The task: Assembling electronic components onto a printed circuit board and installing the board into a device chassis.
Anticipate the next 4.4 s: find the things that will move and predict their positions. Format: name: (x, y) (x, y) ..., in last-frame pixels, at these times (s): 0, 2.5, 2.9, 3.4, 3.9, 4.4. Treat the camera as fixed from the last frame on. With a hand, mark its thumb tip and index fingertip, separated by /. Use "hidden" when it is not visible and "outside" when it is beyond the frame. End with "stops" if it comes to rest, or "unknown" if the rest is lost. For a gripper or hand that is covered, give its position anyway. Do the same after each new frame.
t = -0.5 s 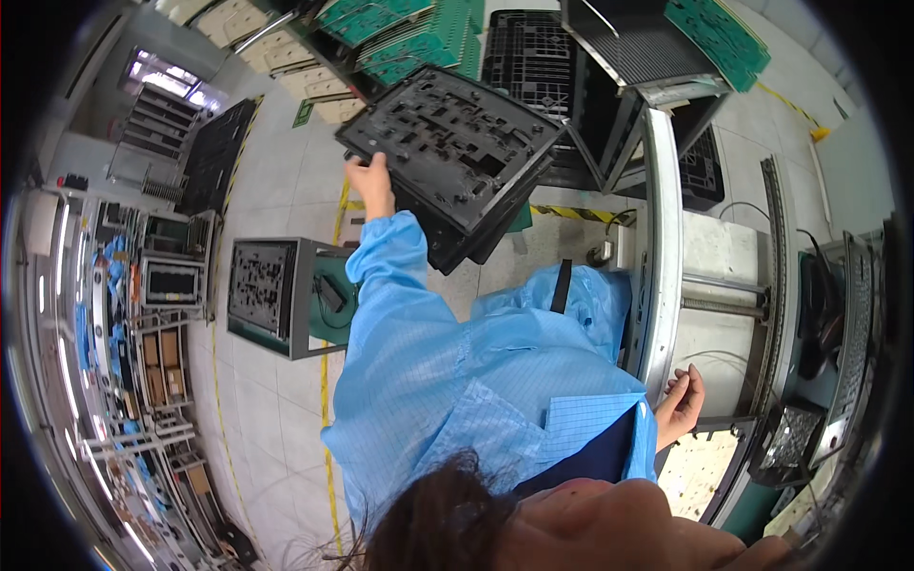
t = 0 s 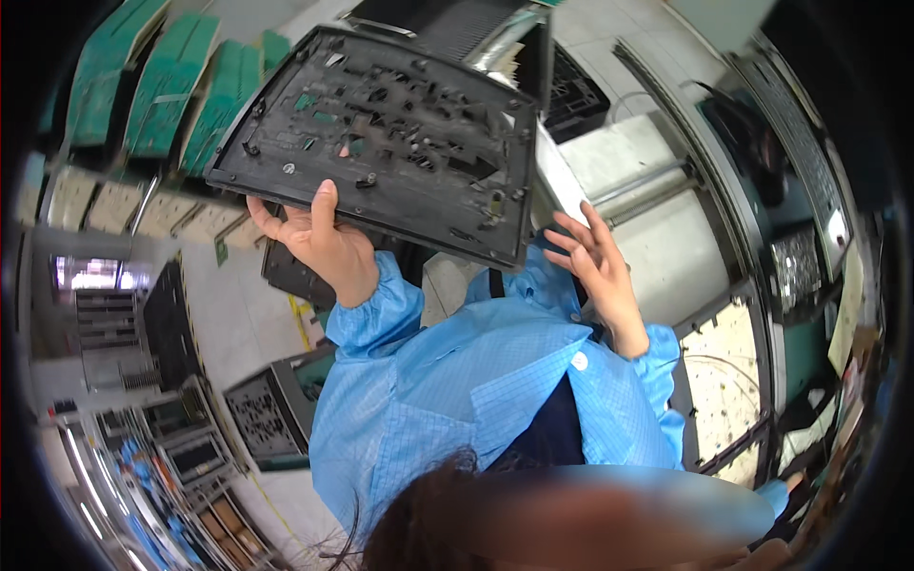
black PCB carrier tray: (393, 136) (607, 234) stops
cream circuit board with green underside: hidden outside outside (689, 199) (665, 208) (661, 210)
left hand: (329, 185)/(259, 185) outside outside (656, 95)/(668, 86) (638, 114)/(655, 105) (630, 181)/(661, 176)
right hand: (576, 245)/(583, 204) (711, 354)/(726, 343) (729, 306)/(755, 292) (733, 268)/(773, 258) (708, 278)/(745, 263) (707, 312)/(724, 306)

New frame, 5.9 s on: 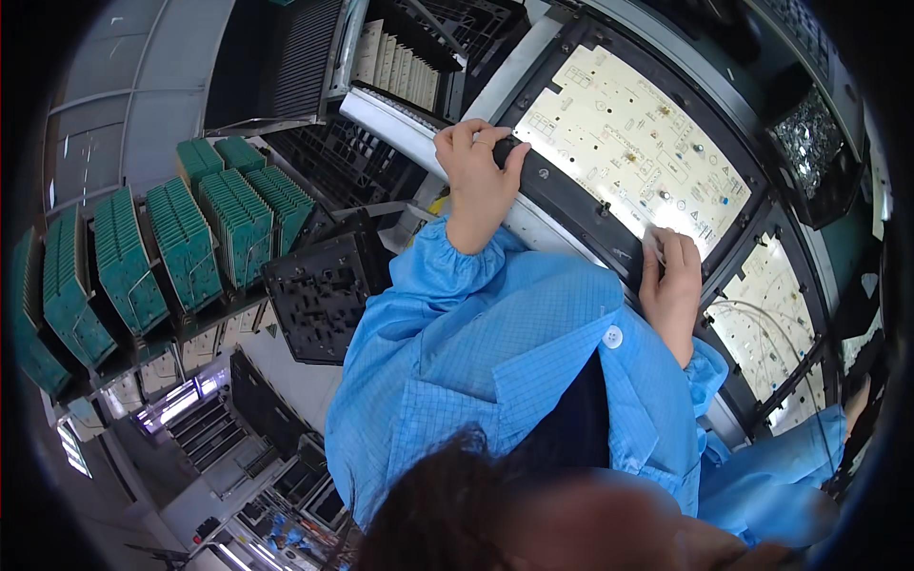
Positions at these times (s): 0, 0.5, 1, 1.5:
left hand: (520, 150)/(508, 132) (524, 111)/(525, 91) (555, 80)/(556, 56) (568, 52)/(579, 41)

